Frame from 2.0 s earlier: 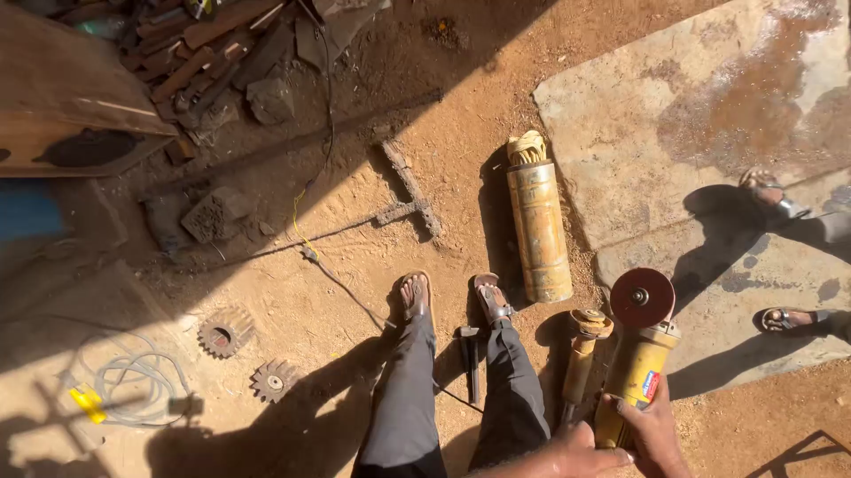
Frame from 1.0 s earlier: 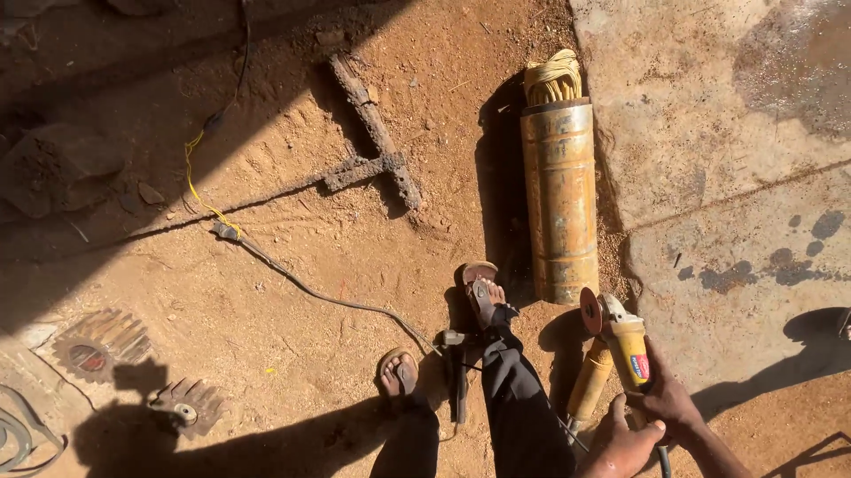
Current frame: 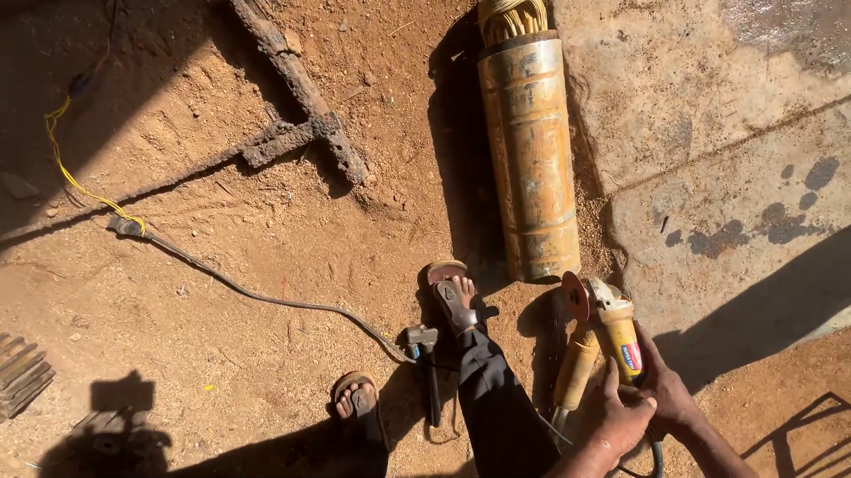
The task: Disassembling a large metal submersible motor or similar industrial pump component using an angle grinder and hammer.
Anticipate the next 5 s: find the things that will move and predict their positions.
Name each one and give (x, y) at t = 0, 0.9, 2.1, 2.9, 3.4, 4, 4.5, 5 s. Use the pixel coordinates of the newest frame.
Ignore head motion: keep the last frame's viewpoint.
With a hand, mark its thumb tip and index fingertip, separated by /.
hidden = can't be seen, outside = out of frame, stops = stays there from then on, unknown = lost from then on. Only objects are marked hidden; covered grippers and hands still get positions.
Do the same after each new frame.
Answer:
yellow angle grinder: (618, 336) (613, 315) (621, 352) (618, 333) (618, 325) (628, 314) (626, 311) (625, 306)
left hand: (659, 405)/(609, 359) (467, 335)/(458, 320) (464, 274)/(467, 253) (464, 277)/(471, 257) (456, 269)/(461, 249) (441, 260)/(445, 236) (440, 260)/(446, 237) (446, 257)/(451, 238)
right hand: (612, 385)/(638, 323) (590, 357)/(636, 312) (596, 388)/(639, 344) (596, 364)/(639, 321) (595, 357)/(637, 310) (603, 348)/(647, 302) (604, 347)/(648, 305) (597, 341)/(641, 295)

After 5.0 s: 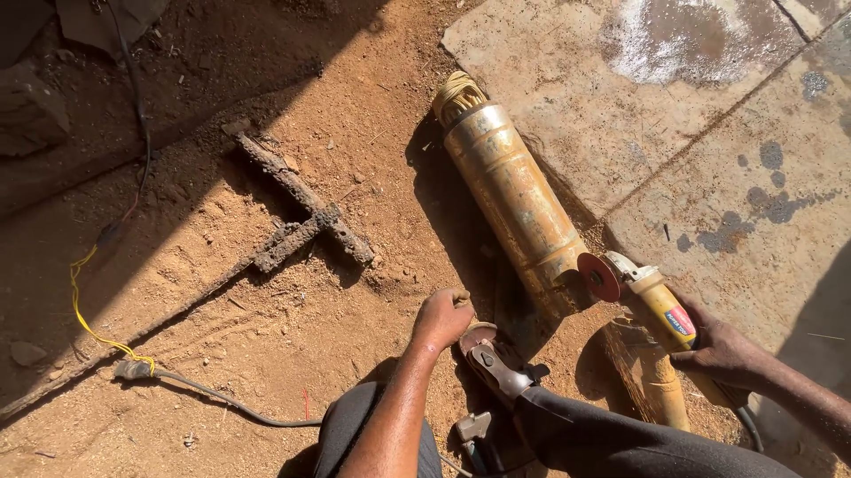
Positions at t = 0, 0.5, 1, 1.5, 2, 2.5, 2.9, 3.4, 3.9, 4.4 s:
yellow angle grinder: (662, 307) (665, 307) (662, 304) (658, 298) (655, 294) (653, 289) (648, 273) (647, 269) (648, 267) (645, 262)
right hand: (665, 357)/(668, 290) (674, 358)/(675, 288) (672, 356)/(669, 286) (663, 350)/(661, 277) (660, 346)/(658, 273) (658, 339)/(657, 268) (656, 323)/(651, 255) (648, 319)/(651, 253) (650, 317)/(654, 249) (656, 314)/(654, 246)

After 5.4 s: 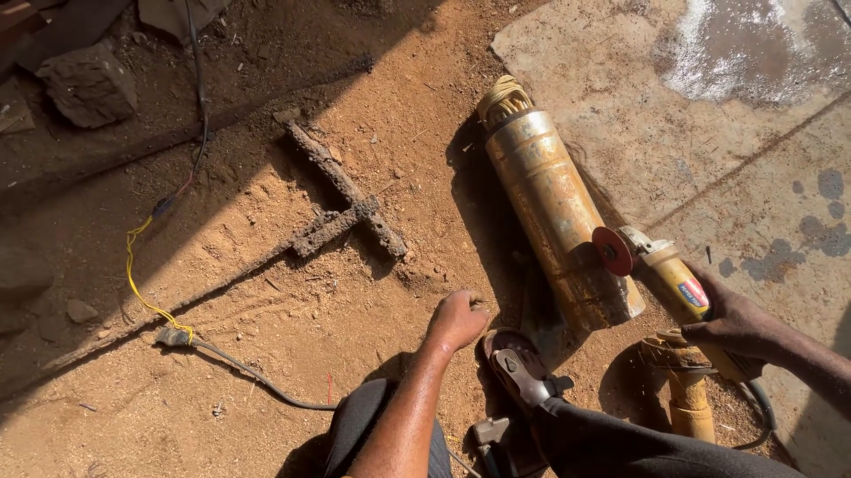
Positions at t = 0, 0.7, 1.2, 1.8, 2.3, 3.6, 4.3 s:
yellow angle grinder: (677, 280) (670, 272) (669, 271) (665, 265) (664, 263) (662, 257) (657, 249)
right hand: (684, 332)/(686, 264) (673, 322)/(679, 257) (670, 321)/(679, 254) (670, 318)/(675, 249) (668, 315)/(674, 247) (666, 307)/(673, 239) (661, 303)/(670, 234)

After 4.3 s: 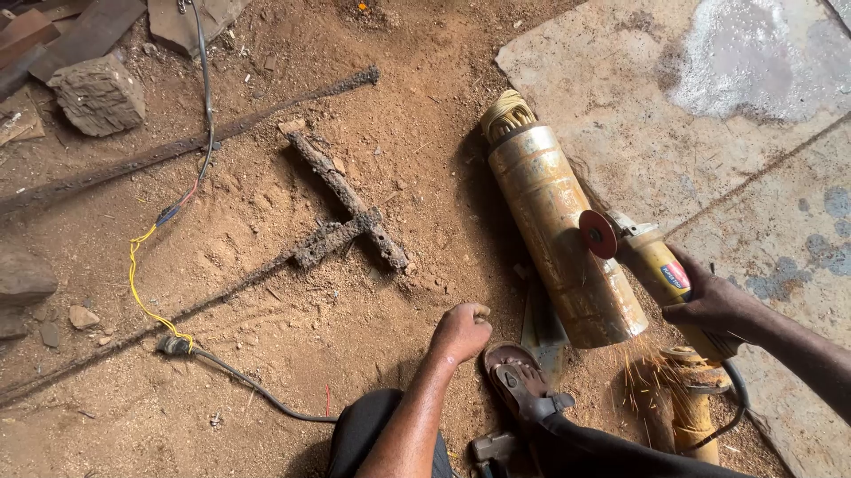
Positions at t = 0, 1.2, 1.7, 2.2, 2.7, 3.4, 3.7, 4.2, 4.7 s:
yellow angle grinder: (658, 262) (649, 255) (648, 258) (649, 258) (643, 254) (640, 246) (639, 243) stops
left hand: (481, 329)/(483, 312) (479, 326)/(481, 310) (494, 341)/(498, 326) (488, 339)/(491, 324) (487, 344)/(492, 327) (485, 343)/(489, 323) stops
right hand: (663, 315)/(671, 247) (650, 305)/(662, 237) (652, 306)/(662, 242) (651, 303)/(661, 239) (644, 301)/(652, 237) (641, 293)/(648, 228) (639, 291)/(649, 226) (636, 285)/(648, 225) (636, 283)/(646, 220)

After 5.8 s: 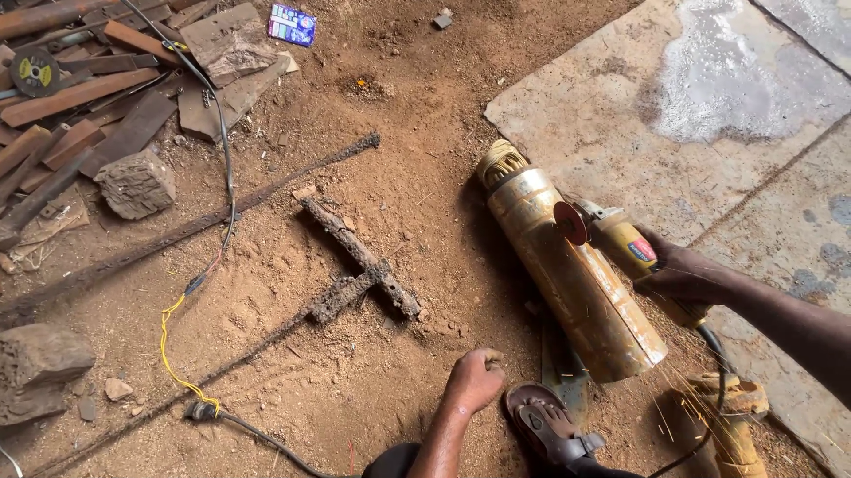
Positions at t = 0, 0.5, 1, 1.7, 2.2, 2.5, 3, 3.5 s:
yellow angle grinder: (628, 244) (628, 242) (625, 239) (621, 235) (617, 229) (619, 226) stops
right hand: (634, 286)/(634, 227) (635, 285)/(630, 228) (630, 280)/(632, 223) (628, 275)/(627, 219) (623, 269)/(621, 214) (625, 267)/(620, 213) (619, 263)/(620, 209) (621, 260)/(620, 207)

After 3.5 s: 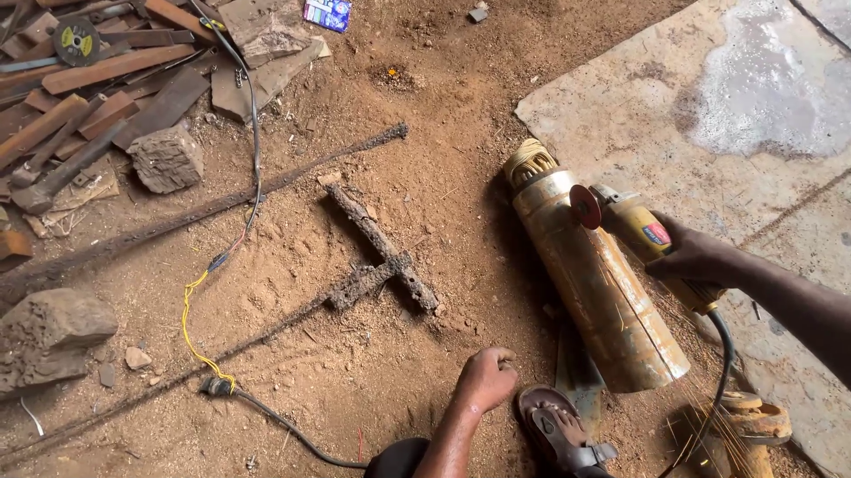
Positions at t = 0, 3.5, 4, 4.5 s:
yellow angle grinder: (642, 230) (687, 196) stops
left hand: (505, 375)/(508, 358) outside outside outside
right hand: (645, 270)/(649, 215) (707, 222)/(687, 185) (709, 212)/(686, 176) (707, 217)/(688, 183)

